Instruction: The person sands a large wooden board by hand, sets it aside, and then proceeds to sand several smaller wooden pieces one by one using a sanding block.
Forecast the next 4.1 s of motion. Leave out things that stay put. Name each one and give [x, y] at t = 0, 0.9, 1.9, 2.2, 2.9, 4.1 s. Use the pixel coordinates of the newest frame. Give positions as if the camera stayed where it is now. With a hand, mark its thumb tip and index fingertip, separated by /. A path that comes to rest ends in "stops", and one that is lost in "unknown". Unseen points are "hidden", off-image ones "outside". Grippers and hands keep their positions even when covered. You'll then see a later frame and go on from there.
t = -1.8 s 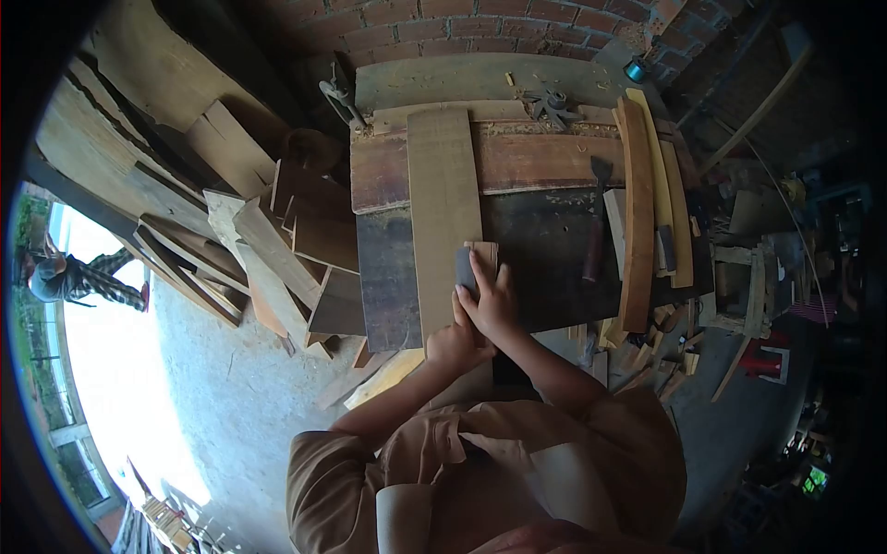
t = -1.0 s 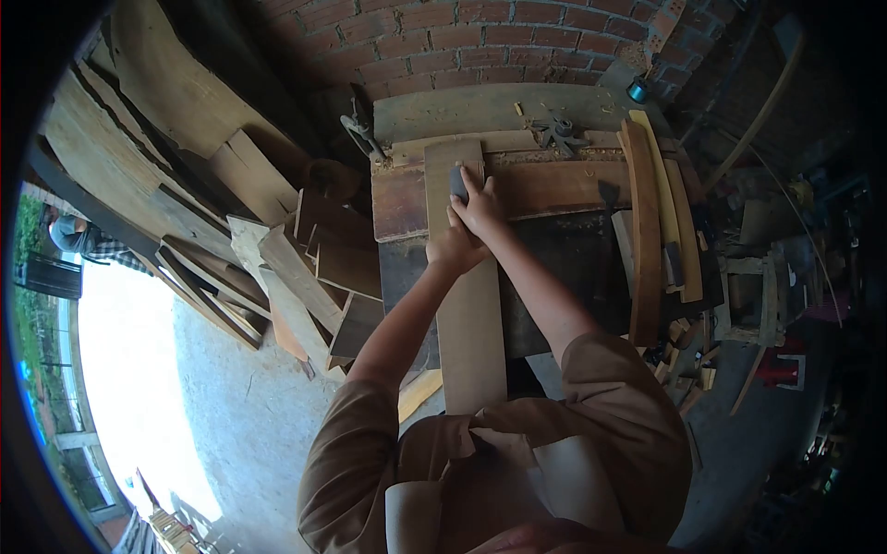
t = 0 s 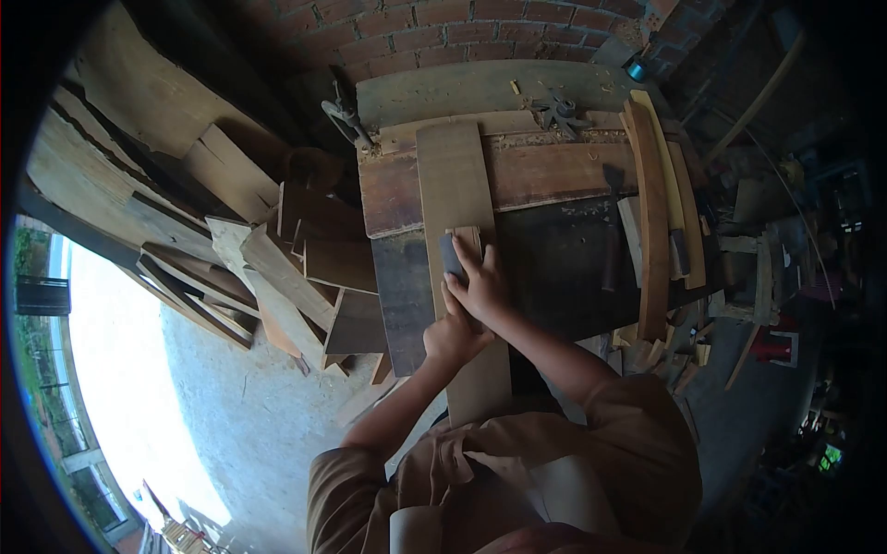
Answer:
long wooden sanding block: [467, 273] [451, 243] [488, 345] [491, 354] [489, 355] [488, 307]
left hand: [495, 332]/[438, 286] [485, 303]/[425, 258] unknown
right hand: [448, 279]/[457, 237] [435, 250]/[443, 211] [474, 343]/[475, 311] [475, 355]/[475, 323] [476, 355]/[478, 324] [473, 306]/[483, 271]

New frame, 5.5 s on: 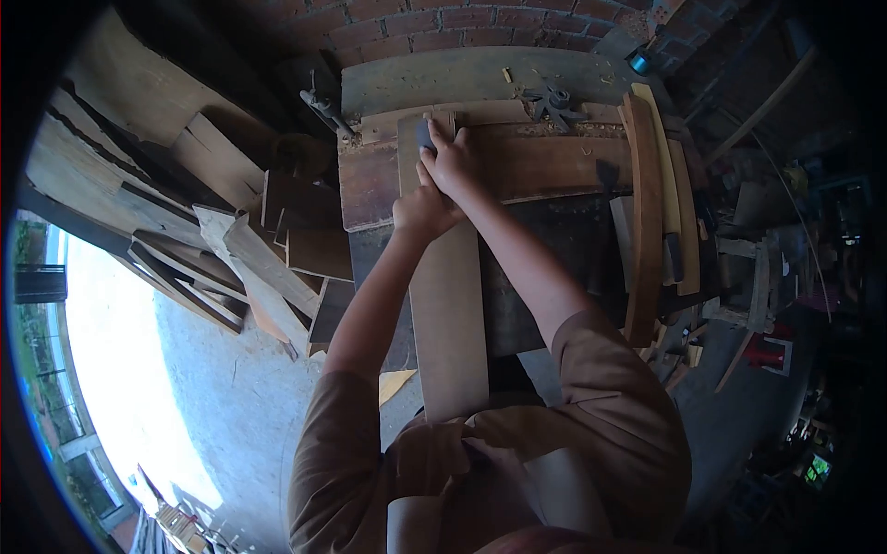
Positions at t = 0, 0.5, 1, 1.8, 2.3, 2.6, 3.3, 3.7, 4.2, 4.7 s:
long wooden sanding block: [441, 152] [451, 347] [415, 132] [411, 179] [428, 325] [427, 312] [441, 318] [440, 212] [458, 290] [463, 227]
left hand: [469, 208]/[412, 163] [478, 402]/[424, 354] [437, 187]/[387, 139] [444, 240]/[387, 192] [459, 387]/[407, 339] [459, 375]/[403, 324] [473, 380]/[417, 333] [474, 279]/[414, 225] [489, 355]/[433, 307] [487, 290]/[434, 235]
right hand: [423, 153]/[433, 121] [434, 351]/[440, 315] [397, 132]/[408, 103] [395, 183]/[404, 150] [414, 339]/[420, 303] [414, 323]/[420, 285] [427, 335]/[435, 296] [426, 222]/[437, 184] [444, 297]/[455, 259] [447, 226]/[460, 187]

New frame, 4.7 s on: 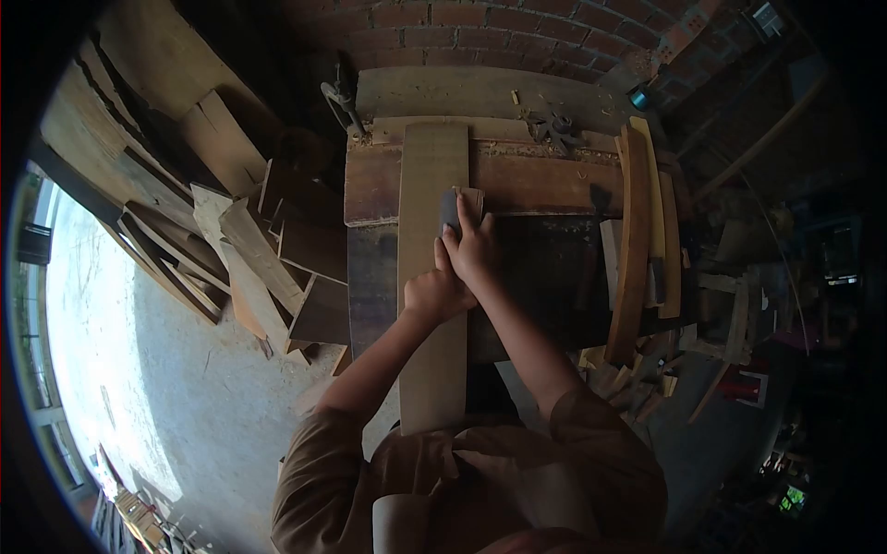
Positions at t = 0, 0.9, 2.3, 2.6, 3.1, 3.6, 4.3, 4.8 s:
wide flat wooden board: [430, 263] [430, 263] [430, 263] [430, 287] [441, 297] [451, 313] stops
long wooden sanding block: [462, 233] [453, 295] [456, 321] [503, 319] [531, 330] stops
left hand: [479, 295]/[433, 237] [475, 363]/[428, 309] [394, 391]/[359, 369] [398, 385]/[407, 387] [392, 394]/[422, 383] [359, 411]/[437, 400] [382, 423]/[437, 399] [396, 418]/[446, 398]
right hand: [447, 230]/[463, 194] [440, 300]/[453, 263] [438, 341]/[470, 298] [488, 329]/[522, 297] [511, 344]/[546, 319] [613, 459]/[575, 383] [582, 413]/[557, 368] [541, 367]/[496, 358]

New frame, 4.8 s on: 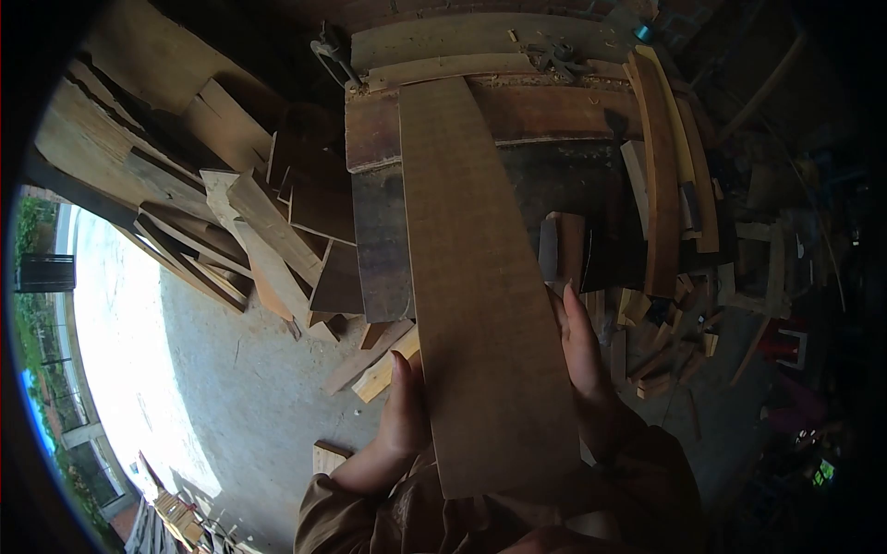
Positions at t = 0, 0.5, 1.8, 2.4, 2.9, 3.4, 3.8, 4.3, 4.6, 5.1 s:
wide flat wooden board: [468, 249] [465, 250] [469, 216] [465, 216] [448, 213] [450, 217] [444, 220] [443, 199] stops
left hand: [390, 351]/[458, 333] [390, 349]/[440, 339] [446, 309]/[453, 311] [442, 302]/[441, 306] [443, 306]/[440, 310] [443, 312]/[449, 313] [456, 333]/[431, 327] [568, 267]/[536, 235] [568, 269]/[534, 236] [572, 263]/[535, 234]
right hand: [569, 283]/[515, 279] [557, 287]/[512, 280] [510, 292]/[502, 273] [502, 288]/[496, 268] [509, 322]/[513, 302] [538, 322]/[539, 306] [630, 281]/[632, 265] [697, 218]/[708, 208] [685, 222]/[694, 210] [698, 214]/[700, 198]

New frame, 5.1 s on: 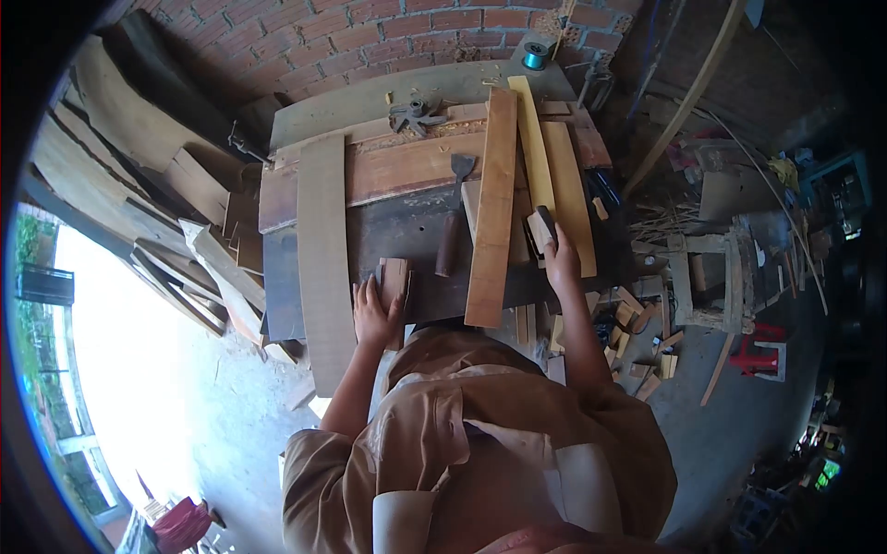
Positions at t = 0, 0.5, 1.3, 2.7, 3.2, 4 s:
long wooden sanding block: [391, 298] [387, 290] [390, 291] [384, 270] stops
small sandpaper-wrapped block: [542, 230] [527, 214] [523, 216] [521, 202] [532, 222] [552, 237]
curved orange-brown wooden plank: [495, 205] [495, 205] [495, 205] [495, 176] [495, 189] [457, 190]
left hand: [399, 298]/[369, 276] [397, 297]/[369, 278] [399, 290]/[371, 267] [491, 185]/[480, 162] [478, 233]/[456, 216] [457, 266]/[427, 255]
right hand: [549, 241]/[557, 224] [539, 222]/[539, 200] [516, 220]/[536, 195] [512, 213]/[531, 183] [535, 222]/[540, 211] [563, 236]/[555, 236]

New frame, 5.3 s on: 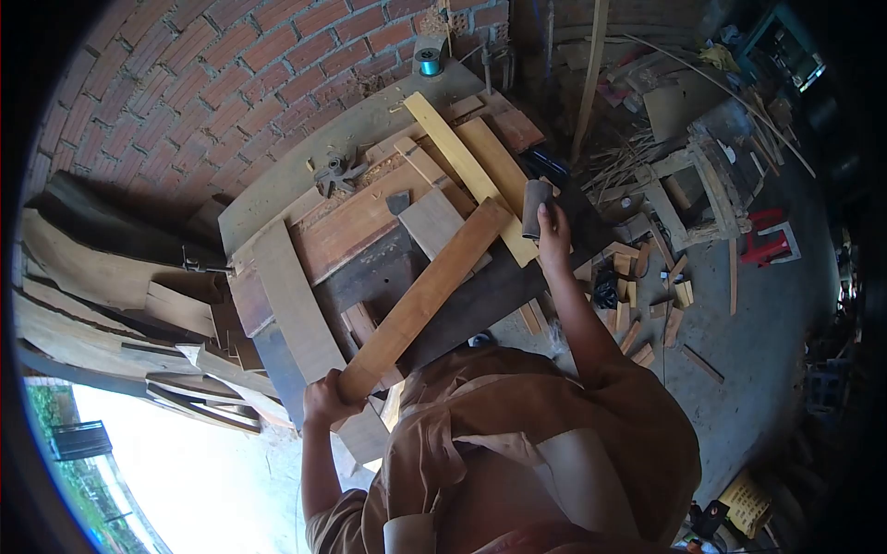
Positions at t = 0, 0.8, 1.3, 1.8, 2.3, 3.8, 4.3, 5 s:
small sandpaper-wrapped block: [536, 208] [514, 221] [511, 235] [442, 221] [448, 228] [459, 229] [451, 222] [452, 230]
curved orange-brown wooden plank: [427, 295] [407, 305] [373, 303] [369, 311] stops
left hand: [364, 405]/[340, 381] [396, 296]/[371, 272] [431, 267]/[394, 233] [451, 260]/[417, 225] stops
right hand: [541, 205]/[543, 199] [520, 217]/[519, 211] [513, 231]/[512, 224] [447, 227]/[441, 205] [451, 237]/[443, 212] [460, 241]/[455, 217] stops

